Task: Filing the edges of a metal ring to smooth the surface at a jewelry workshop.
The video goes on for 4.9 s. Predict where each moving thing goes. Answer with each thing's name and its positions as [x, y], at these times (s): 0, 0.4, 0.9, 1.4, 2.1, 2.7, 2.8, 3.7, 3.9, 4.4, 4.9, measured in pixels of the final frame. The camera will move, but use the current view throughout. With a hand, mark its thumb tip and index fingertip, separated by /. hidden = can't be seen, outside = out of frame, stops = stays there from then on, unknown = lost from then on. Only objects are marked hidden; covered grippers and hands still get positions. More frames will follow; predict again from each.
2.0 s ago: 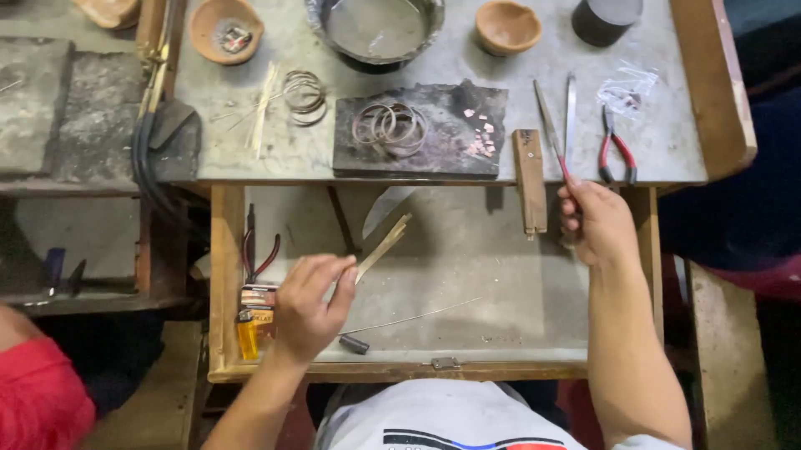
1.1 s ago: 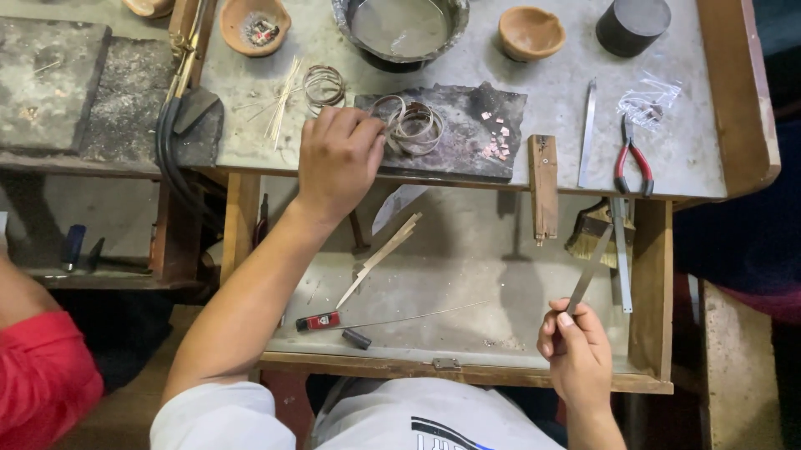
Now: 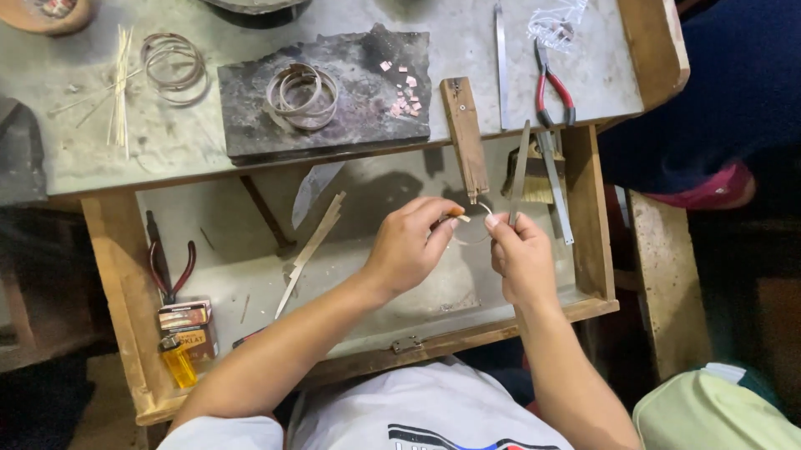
flat metal hand file: [519, 175] [553, 175] [600, 168] [601, 172] [540, 194] [490, 202] [483, 201] [476, 214] [475, 197] [476, 204] [473, 194]
open silver bangle ring: [471, 225] [484, 232] [511, 250] [519, 263] [487, 240] [470, 202] stops
left hand: [453, 219]/[460, 210] [462, 223]/[471, 215] [495, 262]/[501, 237] [514, 261]/[512, 244] [473, 233]/[477, 228] [467, 206]/[462, 202] stops
right hand: [493, 222]/[491, 227] [518, 229]/[517, 245] [540, 232]/[534, 223] [543, 233]/[532, 226] [506, 237]/[503, 227] [496, 245]/[492, 217] [489, 247]/[492, 214] [482, 264]/[484, 235] [480, 248]/[483, 219] stops

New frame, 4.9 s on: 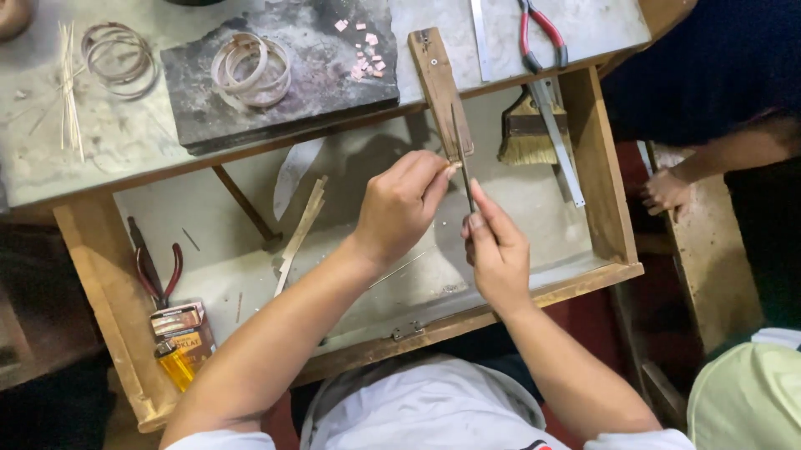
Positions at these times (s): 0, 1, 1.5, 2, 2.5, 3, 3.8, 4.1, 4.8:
flat metal hand file: [461, 160] [462, 151] [468, 192] [459, 145] [467, 178] [470, 190] [597, 193] [616, 163] [508, 95]
open silver bangle ring: [454, 165] [456, 166] [454, 164] [455, 166] [455, 165] [457, 165] [482, 221] [491, 228] [454, 168]
left hand: [454, 169]/[451, 170] [452, 170]/[452, 170] [453, 168]/[452, 167] [453, 170]/[452, 169] [454, 169]/[453, 166] [456, 168]/[453, 167] [455, 209]/[458, 208] [469, 218]/[472, 222] [450, 169]/[450, 168]
right hand: [477, 218]/[475, 186] [476, 210]/[475, 176] [479, 242]/[478, 210] [475, 201]/[473, 169] [480, 233]/[478, 203] [482, 242]/[479, 211] [554, 253]/[545, 229] [549, 239]/[532, 227] [503, 147]/[497, 142]

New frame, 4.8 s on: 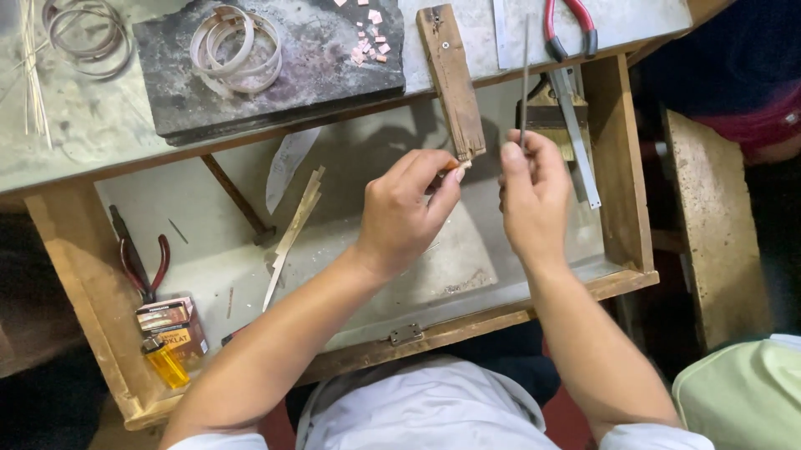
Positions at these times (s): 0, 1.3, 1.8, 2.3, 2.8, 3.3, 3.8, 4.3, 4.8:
flat metal hand file: [524, 85] [475, 132] [475, 148] [476, 163] [475, 143] [475, 169] [477, 175] [476, 157] [492, 219]
right hand: [516, 144]/[509, 137] [477, 191]/[457, 184] [478, 213]/[459, 208] [479, 219]/[461, 214] [479, 198]/[461, 190] [477, 226]/[459, 221] [481, 229]/[463, 224] [480, 216]/[463, 210] [501, 269]/[479, 262]

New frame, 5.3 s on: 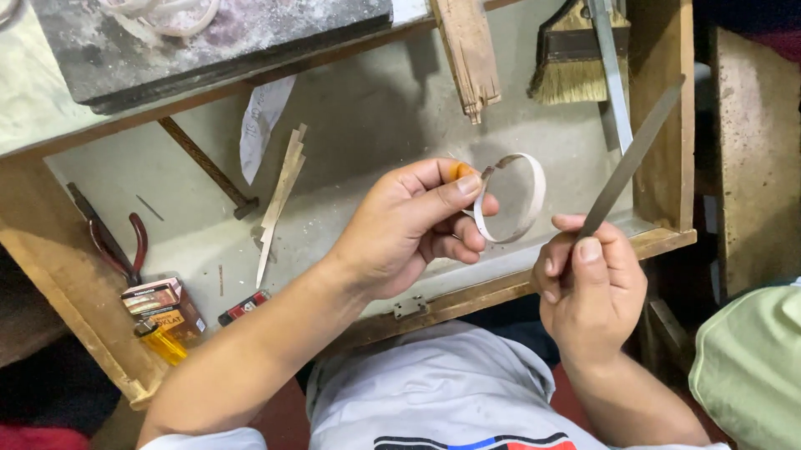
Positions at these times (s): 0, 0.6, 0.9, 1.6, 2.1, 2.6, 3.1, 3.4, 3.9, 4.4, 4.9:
flat metal hand file: [630, 162] [564, 62] [550, 68] [491, 106] [490, 136] [493, 101] [493, 91] [493, 82] [494, 123] [492, 144] [640, 172]
open silver bangle ring: [509, 199] [492, 119] [472, 121] [477, 121] [475, 120] [475, 120] [472, 119] [473, 120] [473, 120] [474, 121] [499, 191]
left hand: [476, 185]/[477, 194] [471, 139]/[465, 135] [465, 128]/[461, 127] [468, 124]/[462, 129] [469, 124]/[460, 129] [465, 125]/[458, 133] [466, 122]/[458, 145] [466, 124]/[461, 146] [466, 124]/[456, 133] [467, 124]/[458, 135] [459, 175]/[460, 186]
right hand: [588, 242]/[562, 224] [520, 115]/[532, 146] [532, 162]/[514, 146] [489, 185]/[469, 175] [493, 208]/[472, 194] [496, 180]/[474, 169] [495, 179]/[475, 166] [496, 170]/[478, 155] [497, 198]/[476, 184] [495, 215]/[474, 200] [602, 251]/[583, 231]

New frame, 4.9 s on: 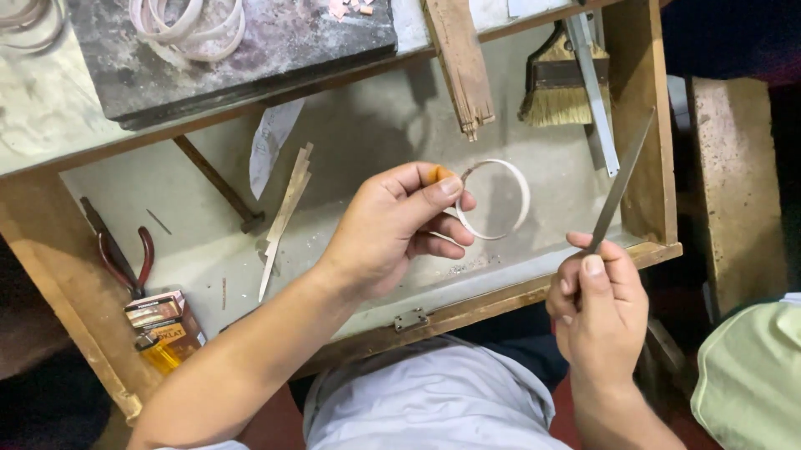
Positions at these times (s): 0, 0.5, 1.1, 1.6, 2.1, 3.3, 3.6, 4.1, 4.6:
flat metal hand file: [622, 183] [696, 131] [542, 59] [483, 139] [483, 116] [486, 97] [484, 98] [484, 102] [486, 113]
open silver bangle ring: [493, 199] [506, 203] [485, 135] [471, 133] stops
left hand: [456, 184]/[457, 196] [475, 196]/[483, 203] [463, 145]/[459, 144] stops
right hand: [591, 257]/[573, 239] [600, 227]/[562, 214] [510, 132]/[507, 144] [490, 206]/[465, 208] [489, 189]/[463, 201] [486, 169]/[469, 202] [487, 170]/[465, 193] [489, 173]/[463, 191] [490, 186]/[462, 200]

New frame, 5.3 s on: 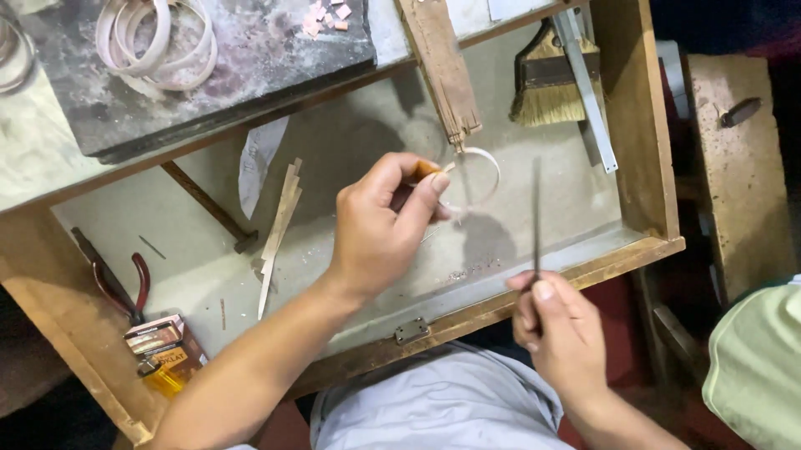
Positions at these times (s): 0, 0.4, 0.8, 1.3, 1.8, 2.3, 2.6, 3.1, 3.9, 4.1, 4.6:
flat metal hand file: [537, 220] [639, 182] [680, 108] [530, 209] [550, 254] [558, 259] [562, 263] [542, 209] [522, 129] [520, 146] [540, 159]
open silver bangle ring: [469, 179] [461, 227] [470, 237] [478, 257] [482, 265] [483, 263] [486, 266] [490, 259] [481, 249] [483, 253] [493, 263]
left hand: [440, 180]/[434, 182] [440, 223]/[447, 229] [451, 230]/[458, 245] [460, 276]/[458, 244] [466, 302]/[474, 276] [467, 301]/[478, 274] [469, 305]/[482, 280] [469, 281]/[482, 254] [451, 244]/[476, 251] [454, 249]/[476, 257] [451, 260]/[473, 275]
right hand: [539, 286]/[510, 285] [575, 270]/[556, 270] [584, 249]/[554, 236] [506, 264]/[508, 245] [511, 273]/[512, 264] [516, 273]/[519, 264] [518, 276]/[519, 268] [510, 258]/[512, 242] [500, 224]/[486, 201] [497, 222]/[486, 206] [494, 232]/[488, 220]

